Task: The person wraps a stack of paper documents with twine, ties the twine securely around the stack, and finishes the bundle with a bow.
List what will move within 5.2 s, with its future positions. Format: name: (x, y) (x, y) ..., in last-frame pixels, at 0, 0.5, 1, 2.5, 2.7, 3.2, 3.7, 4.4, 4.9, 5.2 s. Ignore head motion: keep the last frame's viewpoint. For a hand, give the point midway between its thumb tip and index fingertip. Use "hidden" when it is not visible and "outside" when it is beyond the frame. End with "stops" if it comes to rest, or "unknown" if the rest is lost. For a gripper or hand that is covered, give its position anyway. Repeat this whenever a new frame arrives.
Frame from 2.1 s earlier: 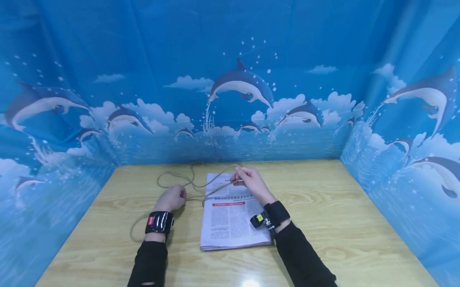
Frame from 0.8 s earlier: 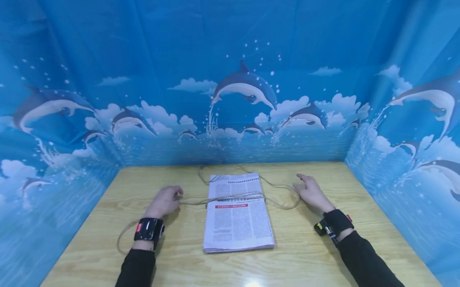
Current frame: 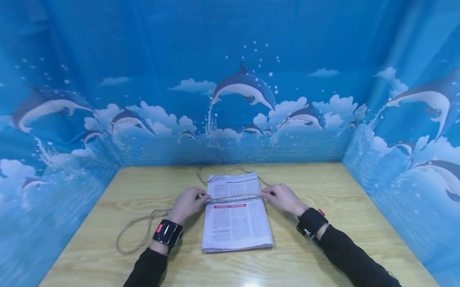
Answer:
left hand: (208, 200) (203, 205) (210, 202) (226, 200) (227, 202) (219, 207) (217, 208) (219, 200) (227, 217) (239, 231)
right hand: (259, 196) (267, 203) (264, 197) (241, 199) (242, 200) (247, 201) (241, 193) (240, 194) (238, 191) (237, 190)

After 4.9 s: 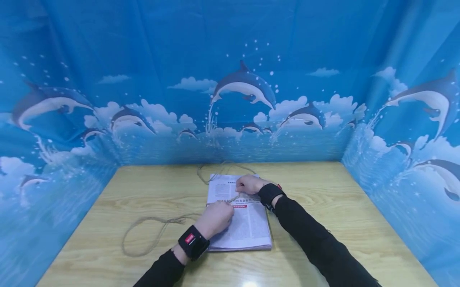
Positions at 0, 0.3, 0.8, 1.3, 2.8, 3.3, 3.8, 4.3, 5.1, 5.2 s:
stack of printed papers: (236, 211) (237, 211) (235, 203) (232, 197) (235, 199) (234, 199) (234, 199) (233, 199) (233, 185) (233, 181)
brown twine: (234, 199) (232, 199) (232, 193) (238, 189) (240, 193) (240, 193) (240, 191) (240, 191) (243, 183) (242, 181)
left hand: (227, 216) (239, 230) (226, 226) (200, 208) (193, 191) (194, 190) (199, 192) (200, 187) (196, 174) (196, 173)
right hand: (238, 190) (237, 189) (246, 185) (260, 185) (272, 196) (271, 198) (271, 198) (271, 198) (270, 184) (270, 180)

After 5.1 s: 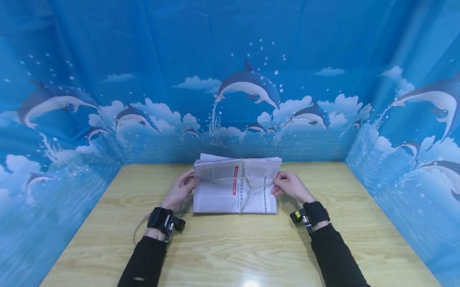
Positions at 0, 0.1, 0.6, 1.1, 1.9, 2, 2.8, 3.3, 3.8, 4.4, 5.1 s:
stack of printed papers: (236, 185) (237, 181) (244, 198) (244, 208) stops
brown twine: (247, 183) (245, 181) (244, 195) (244, 207) stops
left hand: (199, 174) (199, 172) (203, 197) (201, 210) (202, 205) (202, 205) (200, 203) (201, 201) (198, 202) (187, 201) (187, 201)
right hand: (273, 184) (274, 180) (282, 196) (282, 207) (281, 198) (281, 198) (283, 201) (284, 201) (286, 202) (305, 192) (308, 188)

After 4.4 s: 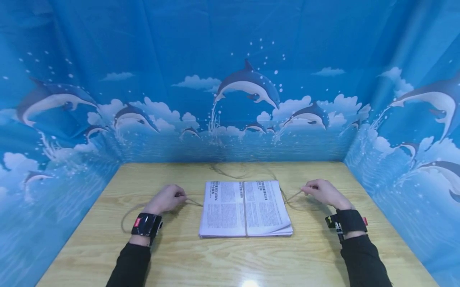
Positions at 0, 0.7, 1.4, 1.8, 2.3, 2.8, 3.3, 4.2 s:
brown twine: (245, 207) (245, 207) (245, 207) (245, 207) (245, 206) (245, 206) (246, 205) (245, 195)
left hand: (186, 200) (186, 200) (195, 190) (201, 182) (207, 175) (214, 157) (244, 136) (295, 176)
right hand: (304, 192) (307, 188) (289, 198) (286, 180) (286, 161) (334, 146) (332, 145) (322, 147)

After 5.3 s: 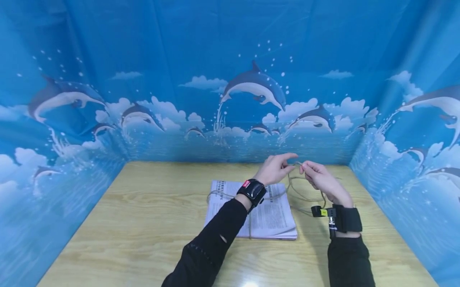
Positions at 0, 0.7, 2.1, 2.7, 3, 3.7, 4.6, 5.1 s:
brown twine: (270, 196) (269, 198) (250, 198) (250, 199) (251, 200) (252, 203) (251, 197) (251, 194)
left hand: (295, 162) (287, 144) (215, 179) (240, 198) (245, 206) (245, 204) (235, 194) (237, 191)
right hand: (301, 169) (297, 174) (273, 187) (265, 192) (262, 197) (258, 207) (279, 191) (289, 196)

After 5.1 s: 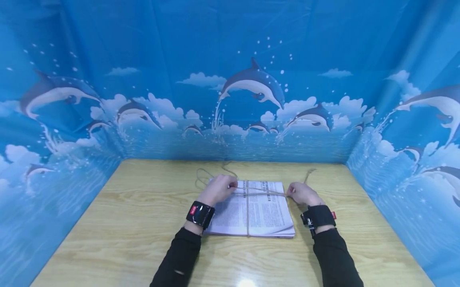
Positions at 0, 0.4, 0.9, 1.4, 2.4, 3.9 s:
left hand: (235, 190) (230, 191) (232, 191) (247, 199) (250, 193) (248, 196)
right hand: (287, 195) (292, 195) (287, 190) (271, 193) (259, 200) (265, 203)

